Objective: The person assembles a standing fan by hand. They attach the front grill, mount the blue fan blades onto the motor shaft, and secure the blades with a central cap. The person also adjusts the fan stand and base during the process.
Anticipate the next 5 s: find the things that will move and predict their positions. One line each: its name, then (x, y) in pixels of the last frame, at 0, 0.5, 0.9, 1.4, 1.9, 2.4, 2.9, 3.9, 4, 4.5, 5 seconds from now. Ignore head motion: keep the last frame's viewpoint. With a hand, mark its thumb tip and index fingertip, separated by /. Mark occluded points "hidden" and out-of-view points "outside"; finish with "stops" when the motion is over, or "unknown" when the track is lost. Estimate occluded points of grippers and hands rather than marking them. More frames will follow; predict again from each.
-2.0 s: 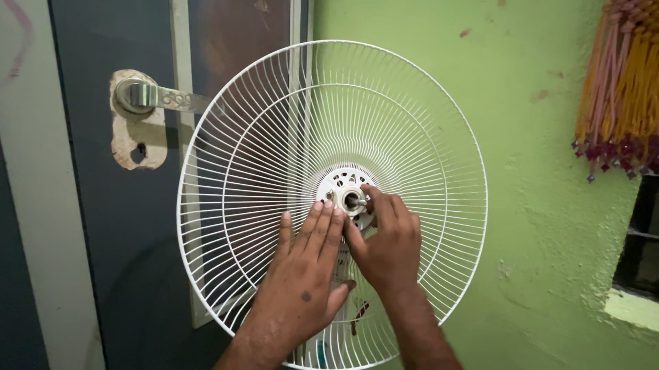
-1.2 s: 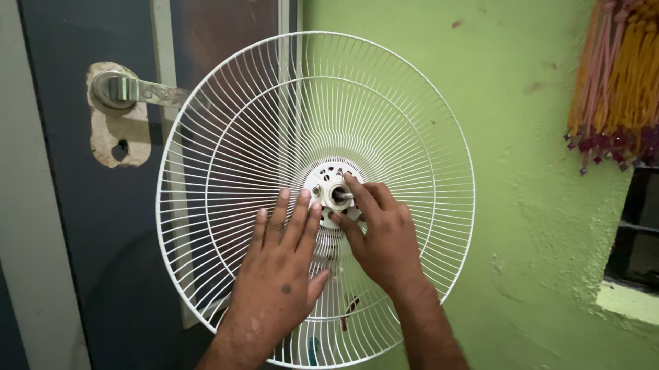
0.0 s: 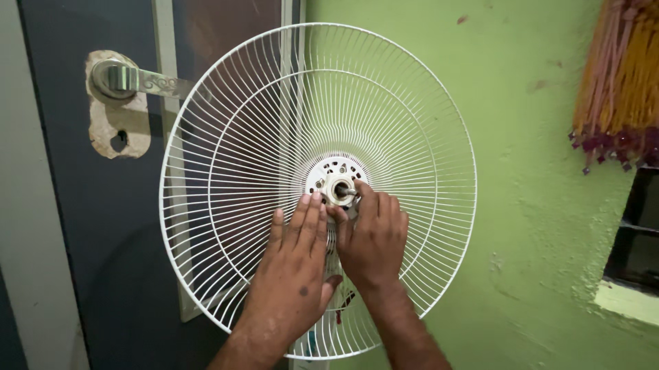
white wire fan grill: (337, 186) (343, 185) (348, 184) (350, 186) (353, 186) (353, 186) (347, 185) (345, 188) (347, 190) (346, 193) (342, 189)
white plastic lock nut: (341, 189) (349, 188) (354, 186) (356, 188) (358, 188) (357, 187) (352, 187) (349, 189) stops
left hand: (339, 282)/(324, 209) (345, 288)/(333, 215) (353, 306)/(354, 233) (359, 304)/(357, 232) (362, 297)/(353, 234) (362, 289)/(360, 237) (359, 290)/(362, 248) (367, 321)/(365, 262) (368, 323)/(368, 263) (368, 326)/(371, 259) (358, 317)/(354, 264)
right hand: (333, 207)/(359, 185) (339, 206)/(365, 169) (353, 208)/(359, 168) (350, 205)/(361, 172) (350, 202)/(368, 173) (343, 198)/(370, 179) (336, 203)/(363, 174) (340, 209)/(355, 166) (341, 210)/(357, 166) (346, 216)/(352, 176) (337, 210)/(353, 175)

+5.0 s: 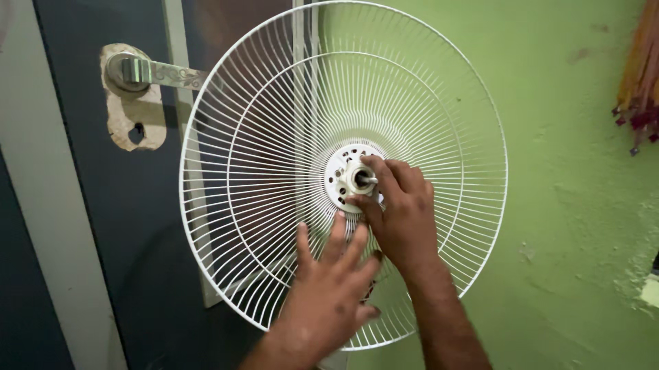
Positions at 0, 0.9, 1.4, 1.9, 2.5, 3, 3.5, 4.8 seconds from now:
left hand: (376, 310)/(371, 255) (362, 190)/(373, 171) (358, 186)/(368, 168) (357, 186)/(371, 166) (353, 191)/(360, 163) (349, 201)/(347, 154) (345, 186)/(339, 156) (351, 194)/(336, 158)

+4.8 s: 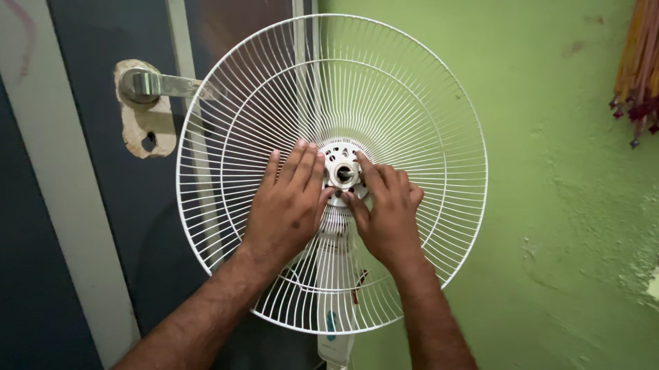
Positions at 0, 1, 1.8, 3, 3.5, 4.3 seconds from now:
white wire fan grill: (342, 173) (334, 190) (333, 193) (285, 176) (257, 178) (226, 174)
white plastic lock nut: (344, 174) (338, 185) (338, 185) (314, 176) (297, 183) (263, 176)
left hand: (332, 191)/(319, 158) (330, 195)/(332, 139) (330, 193)/(333, 139) (324, 208)/(320, 160) (316, 218)/(310, 163) (312, 231)/(299, 172)
right hand: (344, 197)/(357, 155) (337, 200)/(353, 164) (336, 200)/(356, 165) (331, 205)/(347, 164) (326, 206)/(346, 172) (323, 212)/(337, 172)

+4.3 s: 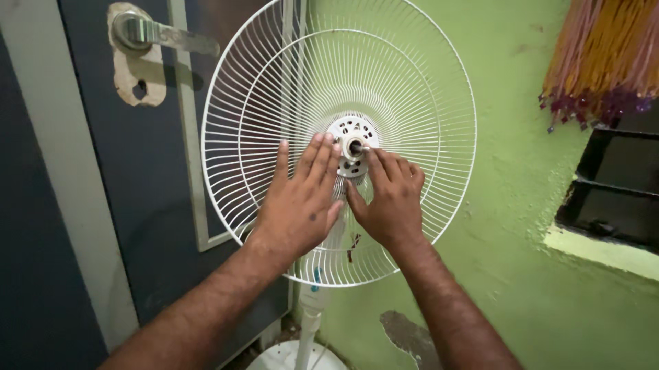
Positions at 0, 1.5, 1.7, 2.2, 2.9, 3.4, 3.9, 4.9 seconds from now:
white wire fan grill: (351, 147) (324, 149) stops
left hand: (339, 203)/(334, 146) (324, 213)/(320, 156) (324, 218)/(319, 159) (323, 214)/(321, 157) (336, 222)/(337, 165) (341, 229)/(338, 173) (344, 236)/(334, 177) (411, 288)/(426, 228)
right hand: (349, 186)/(368, 149) (326, 190)/(352, 152) (325, 190)/(351, 153) (325, 201)/(350, 154) (337, 211)/(365, 161) (344, 208)/(369, 162) (342, 218)/(362, 167) (423, 258)/(452, 218)

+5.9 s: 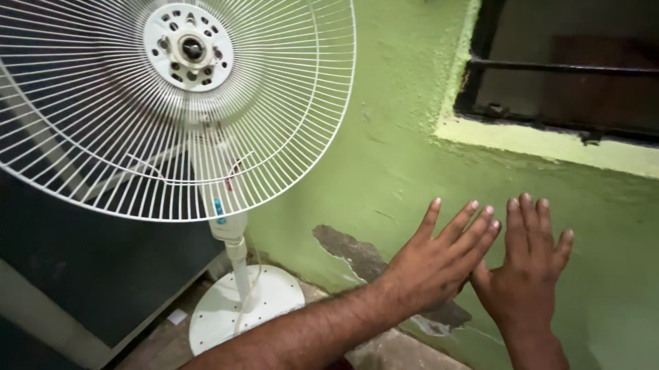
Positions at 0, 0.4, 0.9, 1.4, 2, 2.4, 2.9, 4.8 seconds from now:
blue three-blade fan propeller: outside outside outside outside outside outside outside (494, 352)
left hand: (461, 271)/(494, 224) (474, 274)/(499, 227) (478, 284)/(504, 241) (469, 294)/(498, 243) (464, 285)/(498, 243) (377, 333)/(385, 300) (366, 360)/(372, 352) (363, 337)/(368, 314)
right hand: (479, 250)/(513, 205) (479, 258)/(515, 210) (492, 255)/(518, 217) (487, 257)/(514, 219) (479, 269)/(510, 229) (450, 325)/(463, 297) (456, 362)/(466, 348) outside/(526, 344)

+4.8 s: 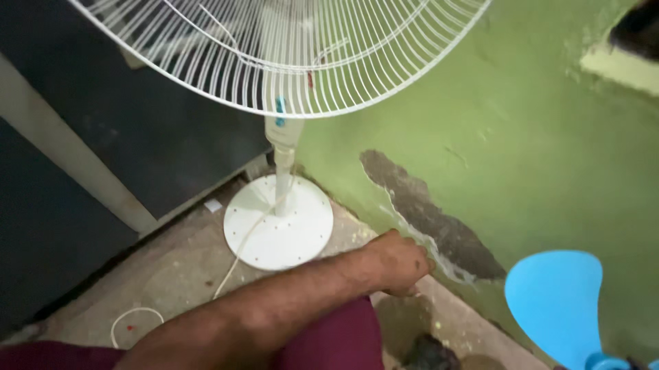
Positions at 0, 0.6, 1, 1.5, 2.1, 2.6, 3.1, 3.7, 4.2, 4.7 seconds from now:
blue three-blade fan propeller: (602, 362) (464, 42) hidden hidden hidden hidden hidden hidden hidden outside
left hand: (413, 294)/(422, 270) (316, 116)/(295, 100) (215, 9)/(204, 2) outside outside outside outside outside outside outside
right hand: (563, 359)/(601, 335) (444, 135)/(534, 40) outside outside outside outside outside outside outside outside

